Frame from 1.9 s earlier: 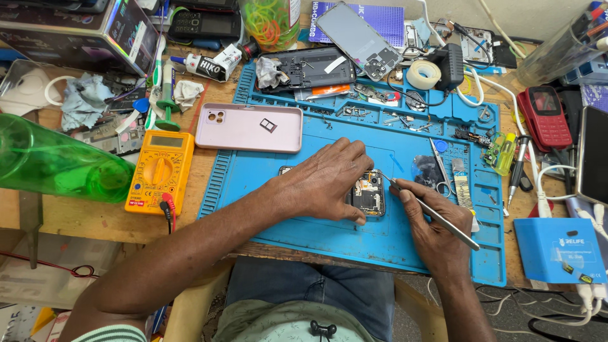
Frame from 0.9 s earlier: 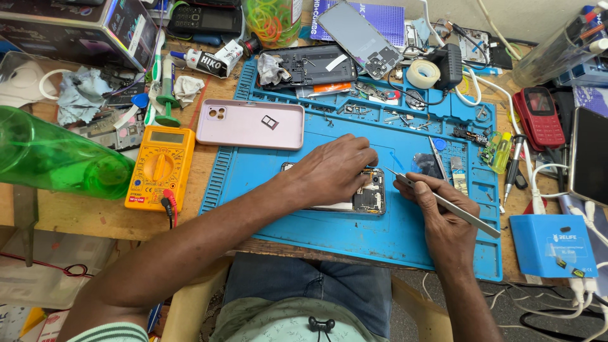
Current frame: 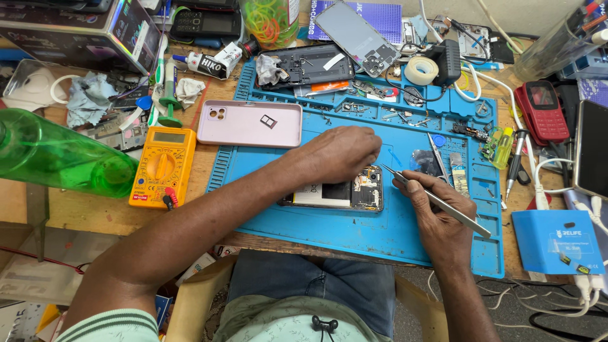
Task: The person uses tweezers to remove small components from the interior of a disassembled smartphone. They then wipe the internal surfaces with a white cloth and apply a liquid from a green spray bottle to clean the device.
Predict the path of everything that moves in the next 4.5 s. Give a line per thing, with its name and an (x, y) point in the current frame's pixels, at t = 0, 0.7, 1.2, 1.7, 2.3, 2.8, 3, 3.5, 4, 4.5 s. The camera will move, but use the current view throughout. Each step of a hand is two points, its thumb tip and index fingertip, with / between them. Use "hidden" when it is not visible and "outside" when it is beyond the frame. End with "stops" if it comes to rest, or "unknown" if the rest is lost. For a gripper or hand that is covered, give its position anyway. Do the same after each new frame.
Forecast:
metal tweezers: (438, 201) (429, 204) (427, 200) (452, 208) (448, 261) (445, 259) (442, 255) (442, 252) (437, 248) (437, 242)
disassembled smartphone: (331, 190) (332, 194) (332, 192) (349, 191) (359, 185) stops
left hand: (371, 157)/(367, 157) (367, 167)/(365, 165) (365, 166)/(364, 163) (344, 216)/(354, 175) (370, 220)/(376, 154) (366, 222)/(373, 157) (366, 221)/(373, 158) stops
right hand: (409, 185)/(406, 174) (400, 187)/(398, 177) (397, 186)/(393, 174) (426, 189)/(420, 177) (422, 236)/(422, 221) (420, 233)/(419, 218) (416, 232)/(416, 217) (418, 229)/(417, 216) (414, 227)/(414, 212) (410, 221)/(409, 206)

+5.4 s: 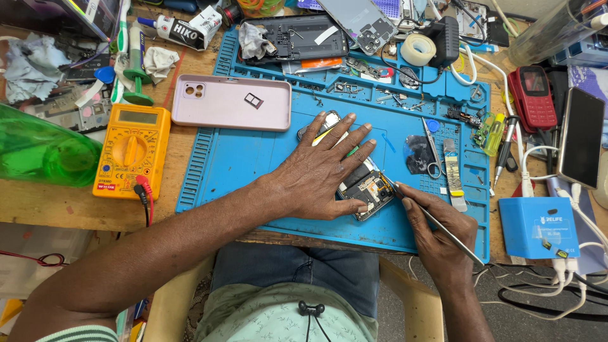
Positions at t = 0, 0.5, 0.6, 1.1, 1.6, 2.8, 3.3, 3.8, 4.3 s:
metal tweezers: (436, 222) (433, 216) (434, 216) (431, 209) (425, 198) (448, 233) (438, 222) (433, 218) (438, 209)
disassembled smartphone: (354, 174) (353, 174) (353, 174) (355, 174) (353, 174) (351, 167) (346, 165) stops
left hand: (361, 209)/(368, 145) (362, 208)/(369, 143) (362, 209)/(369, 143) (363, 210)/(368, 138) (364, 212)/(369, 133) (272, 185)/(269, 172) (338, 226)/(351, 188) (341, 231)/(351, 190) (338, 234)/(351, 190)
right hand: (405, 202)/(404, 187) (402, 196)/(401, 181) (403, 196)/(402, 182) (400, 192)/(398, 176) (393, 180)/(391, 165) (419, 212)/(417, 194) (408, 203)/(405, 185) (404, 200)/(401, 184) (408, 197)/(405, 179)

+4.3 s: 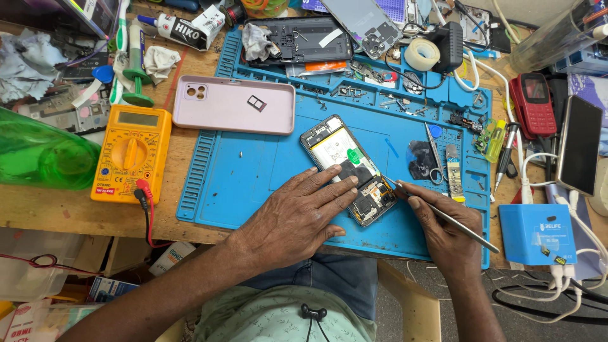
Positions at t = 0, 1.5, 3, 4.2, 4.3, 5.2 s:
metal tweezers: (441, 214) (444, 209) (446, 215) (443, 212) (448, 211) (471, 213)
disassembled smartphone: (349, 170) (364, 182) (364, 192) (358, 180) (358, 179) (361, 174)
left hand: (342, 238)/(355, 194) (356, 201)/(368, 172) (379, 170)/(378, 168) (391, 161)/(386, 158) (393, 160)/(387, 156) (272, 157)/(283, 167)
right hand: (411, 201)/(408, 183) (415, 196)/(410, 182) (418, 198)/(414, 183) (415, 199)/(412, 181) (421, 197)/(417, 180) (452, 195)/(444, 180)

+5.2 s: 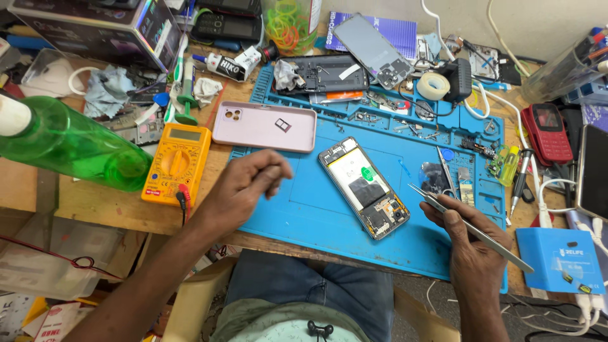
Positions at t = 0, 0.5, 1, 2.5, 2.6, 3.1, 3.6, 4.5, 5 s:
metal tweezers: (470, 228) (435, 262) (374, 263) (434, 213) (433, 211) (426, 203) (423, 211) (411, 205) (400, 189)
left hand: (282, 168)/(291, 178) (234, 151)/(224, 149) (278, 229)/(291, 210) (362, 238)/(368, 188) stops
right hand: (450, 210)/(443, 197) (415, 247)/(411, 227) (366, 261)/(359, 243) (405, 200)/(403, 183) (404, 199)/(401, 183) (399, 191)/(394, 176) (393, 190)/(387, 175) (382, 181)/(378, 164) (376, 179)/(371, 159)

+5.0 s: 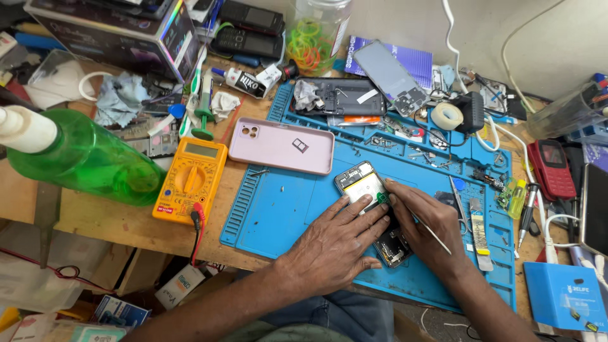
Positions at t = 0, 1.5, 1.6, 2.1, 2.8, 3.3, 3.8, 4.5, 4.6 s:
metal tweezers: (419, 219) (435, 227) (433, 225) (445, 230) (481, 227) hidden hidden (469, 230) (469, 230)
disassembled smartphone: (375, 207) (378, 206) (377, 207) (381, 210) (400, 218) (375, 207) (386, 221) (402, 202) (402, 199)
small white cloth: (224, 105) (224, 105) (224, 105) (224, 105) (224, 105) (224, 105) (282, 83) (409, 194) (400, 180)
left hand: (379, 268)/(385, 218) (378, 267)/(383, 219) (379, 267)/(383, 220) (378, 268)/(387, 219) (386, 275)/(400, 224) (367, 249)/(385, 217) (381, 274)/(397, 229) (400, 267)/(405, 218) (402, 266)/(406, 215)
right hand: (394, 207)/(390, 186) (410, 208)/(404, 194) (407, 206)/(401, 191) (412, 204)/(405, 190) (444, 204)/(470, 229) (289, 97)/(286, 91) (297, 97)/(298, 94) (417, 192)/(418, 189) (413, 187)/(415, 185)

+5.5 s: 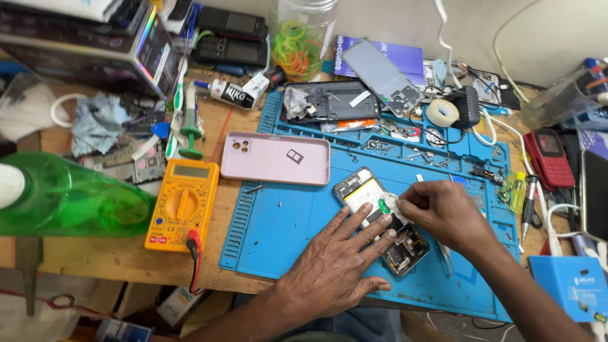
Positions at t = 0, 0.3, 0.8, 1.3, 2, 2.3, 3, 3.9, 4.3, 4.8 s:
small white cloth: (392, 205) (387, 193) (398, 206) (376, 188) (365, 168) (370, 157) (388, 165) (397, 159) (367, 166) (405, 172)
right hand: (391, 192)/(397, 190) (391, 192)/(396, 190) (396, 198)/(401, 197) (385, 190)/(389, 189) (369, 177)/(370, 174) (371, 165)/(369, 158) (389, 170)/(392, 166) (395, 166)/(395, 165) (374, 175)/(379, 172) (416, 174)/(410, 166)

